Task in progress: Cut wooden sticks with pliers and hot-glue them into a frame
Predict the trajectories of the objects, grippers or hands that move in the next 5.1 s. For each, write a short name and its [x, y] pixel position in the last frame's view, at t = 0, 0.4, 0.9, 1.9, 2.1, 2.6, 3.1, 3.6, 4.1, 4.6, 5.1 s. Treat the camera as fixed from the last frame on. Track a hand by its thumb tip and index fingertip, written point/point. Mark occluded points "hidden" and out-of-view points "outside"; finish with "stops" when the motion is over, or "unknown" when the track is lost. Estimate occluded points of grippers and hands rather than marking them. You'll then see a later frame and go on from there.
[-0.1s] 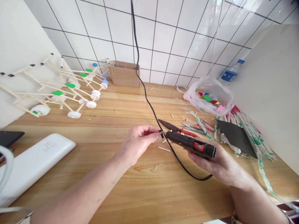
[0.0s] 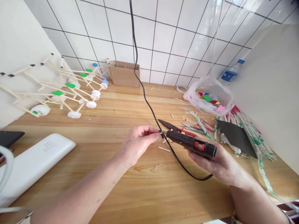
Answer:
black hot glue gun: [191, 143] [191, 143] [190, 144] [195, 136] [193, 125] [174, 111] stops
short wooden stick with black-wrapped ends: [159, 133] [160, 133] [160, 132] [159, 133] [160, 133] [161, 133] [162, 132] [164, 134] stops
left hand: [163, 135]/[161, 133] [164, 135]/[161, 133] [164, 135]/[161, 133] [164, 134]/[160, 133] [163, 135]/[160, 135] [164, 134]/[160, 138] [165, 135]/[163, 138] [165, 136]/[165, 137] stops
right hand: [189, 156]/[182, 145] [189, 155]/[181, 144] [189, 155]/[181, 143] [190, 147]/[183, 138] [187, 135]/[186, 132] [173, 116]/[175, 112] [166, 131]/[164, 129] [166, 136]/[167, 139] [166, 137]/[167, 140] stops

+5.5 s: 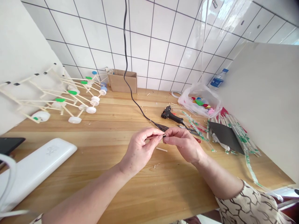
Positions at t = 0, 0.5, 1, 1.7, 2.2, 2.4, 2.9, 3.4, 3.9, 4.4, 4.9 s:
black hot glue gun: [171, 115] [171, 115] [171, 115] [171, 115] [171, 115] [171, 115] [171, 115] [171, 115] [171, 115] [169, 114] [186, 121]
short wooden stick with black-wrapped ends: [161, 136] [160, 138] [159, 138] [159, 139] [160, 139] [160, 139] [159, 140] [159, 142] [155, 135] [151, 135] [144, 133]
left hand: [163, 137]/[165, 138] [163, 138]/[166, 140] [162, 137]/[166, 138] [162, 138]/[167, 139] [161, 138]/[167, 141] [162, 138]/[167, 141] [162, 139]/[167, 142] [163, 142]/[167, 144] [158, 137]/[159, 139] [158, 133]/[155, 132] [151, 127]/[149, 125]
right hand: [164, 139]/[165, 140] [164, 134]/[165, 142] [164, 136]/[164, 141] [165, 140]/[165, 142] [166, 140]/[165, 142] [167, 139]/[165, 142] [166, 138]/[166, 143] [165, 142]/[164, 146] [166, 127]/[165, 129] [174, 121]/[171, 114] [183, 130]/[180, 128]

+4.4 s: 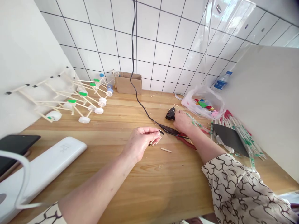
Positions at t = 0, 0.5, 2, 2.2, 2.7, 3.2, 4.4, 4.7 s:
black hot glue gun: [173, 115] [190, 123] [178, 135] stops
short wooden stick with black-wrapped ends: [156, 136] [150, 133] stops
left hand: [163, 133]/[160, 133] [157, 127]/[154, 126] stops
right hand: [177, 122]/[175, 116] [188, 131]/[185, 129] [183, 148]/[178, 145] [183, 148]/[179, 145] [184, 148]/[180, 146] [183, 148]/[177, 142] [183, 148]/[178, 143] [183, 147]/[178, 144]

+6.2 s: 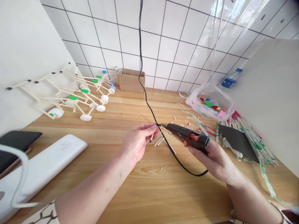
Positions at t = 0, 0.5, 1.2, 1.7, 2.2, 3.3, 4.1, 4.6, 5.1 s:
black hot glue gun: [189, 136] [189, 136] [194, 132] [187, 136] [187, 136] [174, 113] [177, 117] stops
short wooden stick with black-wrapped ends: [153, 134] [153, 135] [152, 133] [153, 133] [152, 134] [157, 137] [164, 143] stops
left hand: [159, 127]/[157, 127] [159, 126]/[157, 126] [158, 126]/[156, 126] [158, 126]/[156, 125] [158, 126]/[157, 126] [165, 132]/[162, 130] [172, 140]/[170, 140] [174, 143]/[172, 141] [174, 144]/[172, 141]
right hand: [191, 149]/[185, 145] [190, 149]/[185, 145] [191, 143]/[186, 138] [189, 149]/[184, 146] [188, 149]/[184, 147] [176, 119]/[175, 114] [177, 137]/[174, 139] [176, 140]/[175, 143] [176, 140]/[175, 143]

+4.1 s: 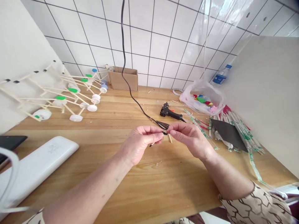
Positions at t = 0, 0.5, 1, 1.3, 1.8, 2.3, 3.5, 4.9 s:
short wooden stick with black-wrapped ends: [157, 139] [159, 140] [158, 140] [159, 140] [163, 135] [163, 134] [164, 134] [160, 134]

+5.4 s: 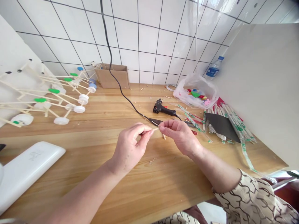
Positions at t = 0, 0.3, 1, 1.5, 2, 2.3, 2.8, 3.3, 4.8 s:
short wooden stick with black-wrapped ends: [153, 130] [153, 131] [150, 130] [154, 131] [157, 136] [154, 133] [153, 128] [154, 130] [145, 128]
left hand: [153, 131]/[155, 136] [151, 133]/[155, 134] [151, 132]/[152, 132] [155, 134]/[156, 137] [153, 136]/[156, 139] [152, 133]/[154, 136] [155, 134]/[152, 126] [150, 128]/[148, 135] [139, 136]/[140, 138]
right hand: [159, 128]/[159, 131] [157, 130]/[159, 134] [163, 126]/[162, 129] [160, 130]/[162, 133] [157, 128]/[164, 137] [166, 117]/[172, 133] [160, 127]/[165, 134] [160, 129]/[165, 134] [158, 132]/[155, 132]

